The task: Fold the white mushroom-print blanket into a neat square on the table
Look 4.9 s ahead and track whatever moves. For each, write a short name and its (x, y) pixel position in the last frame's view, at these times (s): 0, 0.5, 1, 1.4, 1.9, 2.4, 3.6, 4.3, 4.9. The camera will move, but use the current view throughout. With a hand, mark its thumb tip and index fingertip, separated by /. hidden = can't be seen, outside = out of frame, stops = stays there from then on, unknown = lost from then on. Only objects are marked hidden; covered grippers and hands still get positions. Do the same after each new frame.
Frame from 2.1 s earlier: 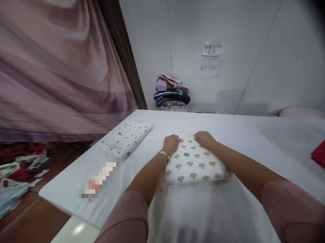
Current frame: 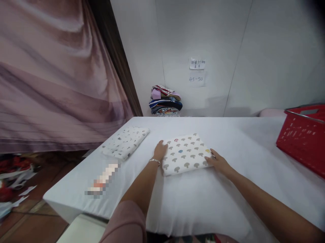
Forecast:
white mushroom-print blanket: (186, 154) (204, 159) (204, 158) (203, 160) (204, 161) (203, 161) (203, 158) stops
left hand: (166, 144)/(163, 140) (183, 166)/(178, 164) (184, 160)/(181, 164) (182, 160)/(180, 164) (182, 159)/(180, 164) (182, 160)/(180, 163) (180, 160)/(179, 163) (179, 159)/(179, 159) (179, 158)/(179, 159)
right hand: (207, 156)/(210, 149) (218, 145)/(218, 138) (204, 158)/(202, 155) (192, 140)/(188, 139) (190, 139)/(189, 141) (189, 141)/(188, 142) (187, 140)/(185, 138) (188, 145)/(188, 139) (191, 146)/(192, 140)

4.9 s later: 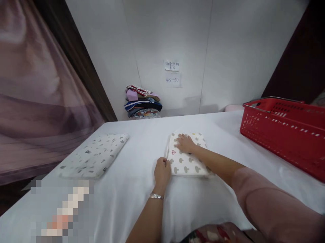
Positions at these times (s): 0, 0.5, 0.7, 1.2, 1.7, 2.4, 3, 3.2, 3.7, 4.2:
white mushroom-print blanket: (188, 155) (188, 153) (194, 153) (196, 153) (195, 153) (195, 154) (196, 153) (195, 152) (192, 153) (191, 154)
left hand: (167, 161)/(167, 162) (169, 161)/(168, 158) (179, 164)/(176, 161) (192, 177)/(190, 165) (180, 175)/(186, 166) (180, 179)/(182, 167) (182, 155)/(179, 160) (180, 156)/(178, 160) stops
right hand: (177, 145)/(177, 140) (204, 157)/(206, 148) (211, 150)/(210, 145) (218, 167)/(218, 153) (219, 165)/(216, 153) (220, 166)/(212, 155) (186, 164)/(182, 157) (187, 159)/(183, 155) (173, 147)/(178, 150) (174, 147)/(178, 151)

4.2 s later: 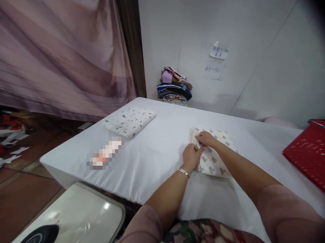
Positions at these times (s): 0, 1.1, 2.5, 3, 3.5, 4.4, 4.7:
left hand: (200, 149)/(198, 151) (200, 149)/(195, 149) (200, 148)/(195, 149) (200, 149)/(196, 149) (199, 148)/(195, 147) (195, 145)/(195, 150) (195, 145)/(195, 150)
right hand: (196, 138)/(199, 144) (196, 140)/(199, 145) (194, 141)/(197, 141) (194, 143)/(196, 143) (193, 140)/(194, 142) (194, 134)/(192, 130) (196, 134)/(193, 130)

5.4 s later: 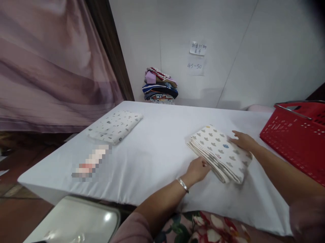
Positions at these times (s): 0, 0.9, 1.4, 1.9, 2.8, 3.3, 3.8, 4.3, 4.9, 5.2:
left hand: (208, 164)/(205, 162) (190, 143)/(191, 144) (187, 142)/(189, 142) (189, 141)/(190, 141) (188, 139)/(188, 140) (189, 139)/(189, 137) (190, 151)/(189, 153) (194, 148)/(187, 152) (193, 148)/(188, 147) (207, 157)/(208, 154)
right hand: (227, 140)/(230, 132) (197, 147)/(197, 144) (194, 144)/(193, 141) (195, 142)/(193, 140) (216, 176)/(208, 165) (249, 180)/(246, 176) (245, 157)/(244, 159) (248, 164)/(250, 170) (244, 170)/(249, 174) (232, 167)/(226, 164)

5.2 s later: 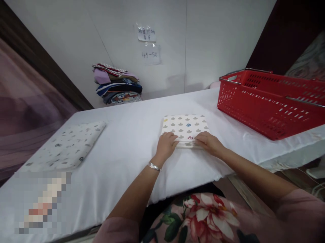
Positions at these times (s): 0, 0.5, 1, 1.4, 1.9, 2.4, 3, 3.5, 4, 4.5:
white mushroom-print blanket: (185, 130) (186, 130) (186, 130) (184, 131) (186, 133) (186, 135) (188, 134) (190, 127) (160, 92) (167, 132)
left hand: (177, 141)/(177, 138) (179, 144)/(179, 144) (179, 141)/(178, 144) (176, 139)/(177, 142) (177, 128)/(173, 122) (175, 130)/(171, 123) (174, 128)/(169, 122) (171, 135)/(170, 131) (144, 112)/(148, 102) (160, 155)/(164, 145)
right hand: (197, 141)/(194, 141) (195, 143)/(192, 144) (195, 145)/(192, 147) (190, 132)/(188, 133) (185, 129)/(185, 122) (184, 126)/(183, 120) (176, 121)/(175, 122) (183, 111)/(178, 111) (182, 97)/(178, 91) (191, 132)/(187, 129)

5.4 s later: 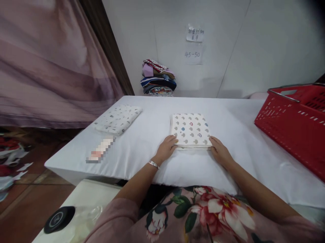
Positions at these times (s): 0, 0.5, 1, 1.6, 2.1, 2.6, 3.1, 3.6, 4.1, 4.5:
left hand: (176, 146)/(178, 141) (175, 136)/(172, 134) (176, 138)/(173, 134) stops
right hand: (212, 148)/(208, 138) (212, 149)/(209, 140) (201, 133)/(196, 127) (172, 116)/(173, 118) (171, 114)/(175, 119) (175, 108)/(180, 113) (170, 114)/(176, 119) (170, 113)/(176, 118) (169, 115)/(176, 119) (171, 111)/(177, 117)

